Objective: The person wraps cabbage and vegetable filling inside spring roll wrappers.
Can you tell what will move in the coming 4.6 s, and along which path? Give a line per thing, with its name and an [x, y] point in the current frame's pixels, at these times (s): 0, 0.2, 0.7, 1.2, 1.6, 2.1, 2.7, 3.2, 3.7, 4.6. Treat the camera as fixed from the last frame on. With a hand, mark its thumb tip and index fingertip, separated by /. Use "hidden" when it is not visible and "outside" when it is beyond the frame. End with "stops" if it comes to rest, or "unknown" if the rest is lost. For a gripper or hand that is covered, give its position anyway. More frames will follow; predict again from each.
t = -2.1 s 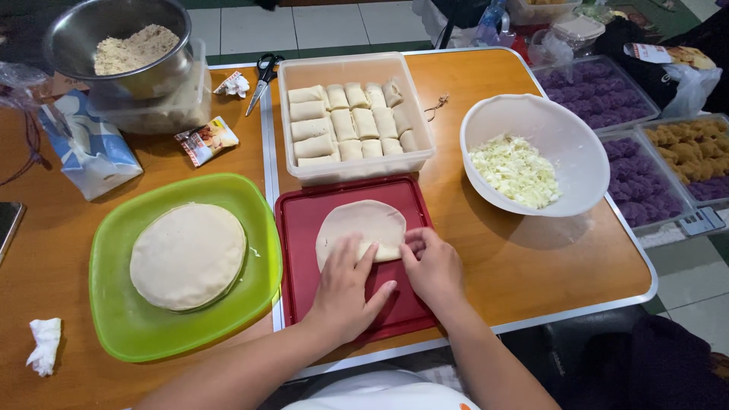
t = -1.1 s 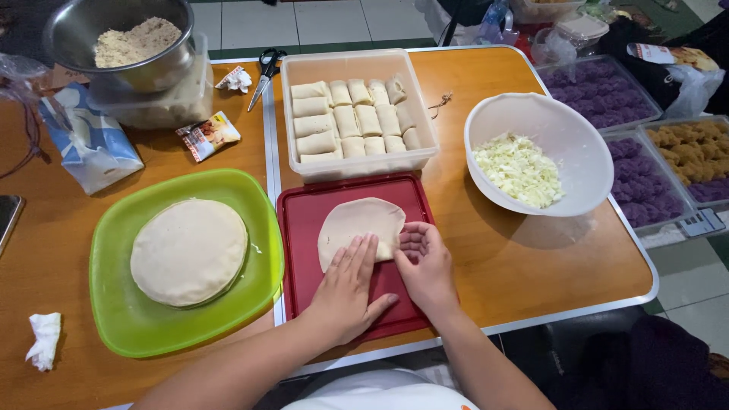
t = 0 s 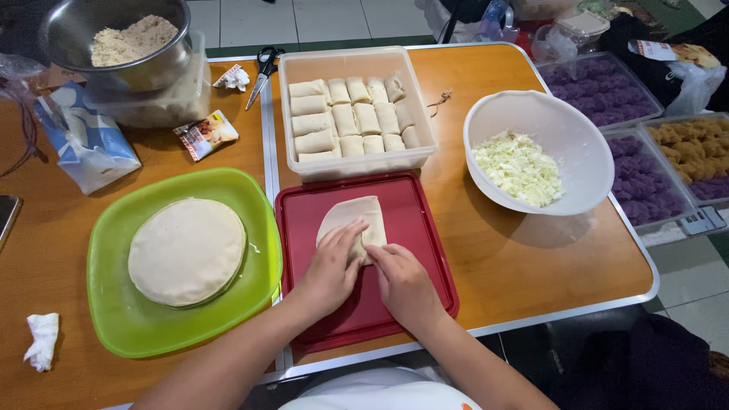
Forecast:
left hand: [358, 260]/[364, 223] [358, 264]/[374, 229] [363, 269]/[375, 231] [367, 265]/[375, 229] [365, 279]/[379, 256] [366, 285]/[378, 260] [357, 282]/[350, 249] [322, 272]/[316, 276] [331, 267]/[320, 273] [361, 262]/[351, 242]
right hand: [377, 265]/[369, 247] [382, 275]/[367, 256] [390, 243]/[384, 225] [386, 228]/[371, 209] [390, 219]/[379, 207] [383, 228]/[370, 217] [377, 262]/[371, 249] [374, 268]/[368, 261] [369, 276]/[351, 259] [369, 266]/[364, 248]

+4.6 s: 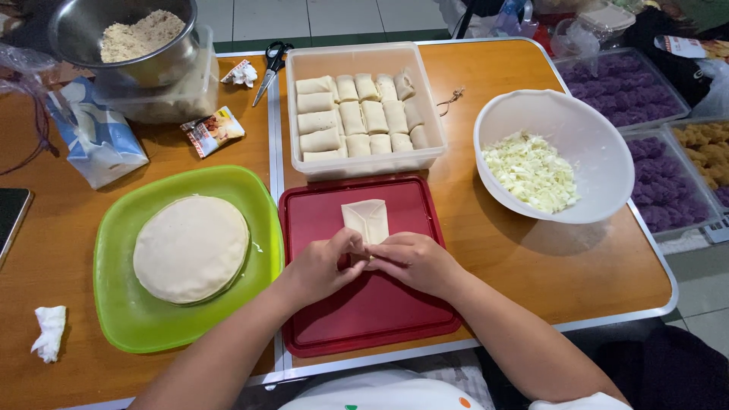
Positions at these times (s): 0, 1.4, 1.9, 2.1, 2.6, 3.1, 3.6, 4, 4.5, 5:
left hand: [364, 264]/[355, 244] [359, 250]/[363, 220] [357, 248]/[364, 217] [360, 255]/[369, 226] [361, 259]/[370, 232] [362, 260]/[373, 234] [363, 283]/[359, 263] [362, 260]/[360, 242] [356, 235]/[356, 228] [359, 242]/[363, 229]
right hand: [372, 269]/[368, 250] [381, 269]/[383, 260] [381, 271]/[385, 266] [381, 271]/[386, 265] [382, 269]/[384, 262] [382, 271]/[375, 257] [379, 274]/[373, 257] [385, 260]/[377, 247] [383, 236]/[377, 229] [380, 230]/[380, 223]

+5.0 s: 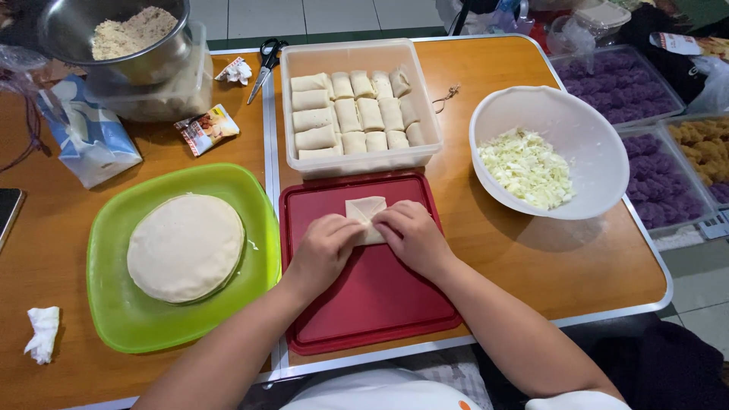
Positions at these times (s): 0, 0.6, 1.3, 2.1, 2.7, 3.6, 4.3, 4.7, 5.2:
filled spring roll wrapper: [367, 222] [367, 220] [368, 223] [364, 214] [363, 207] [367, 213] [348, 218] [346, 219] [352, 219]
left hand: [358, 240]/[361, 227] [361, 247]/[362, 230] [362, 249]/[352, 214] [348, 227]/[345, 194] [343, 231]/[345, 208] [348, 251]/[338, 184] [338, 226]/[339, 200] stops
right hand: [378, 227]/[379, 221] [388, 250]/[370, 223] [377, 251]/[374, 220] [380, 219]/[377, 214] [367, 231]/[360, 198] [382, 202]/[363, 204] [378, 224]/[361, 194] [373, 217]/[358, 209] [376, 201]/[364, 201]

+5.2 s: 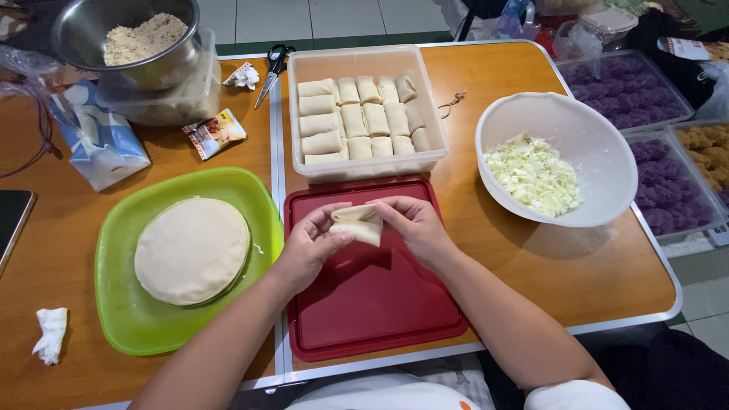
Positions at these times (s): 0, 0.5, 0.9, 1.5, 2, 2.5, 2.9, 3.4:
left hand: [347, 234]/[350, 207] [335, 222]/[341, 208] [335, 220]/[340, 213] [350, 235]/[354, 210] stops
right hand: [381, 207]/[370, 207] [377, 226]/[366, 213] [364, 237]/[366, 213] [375, 228]/[368, 210] [374, 228]/[365, 212] [374, 228]/[367, 215] [376, 239]/[356, 216] [371, 230]/[362, 212]

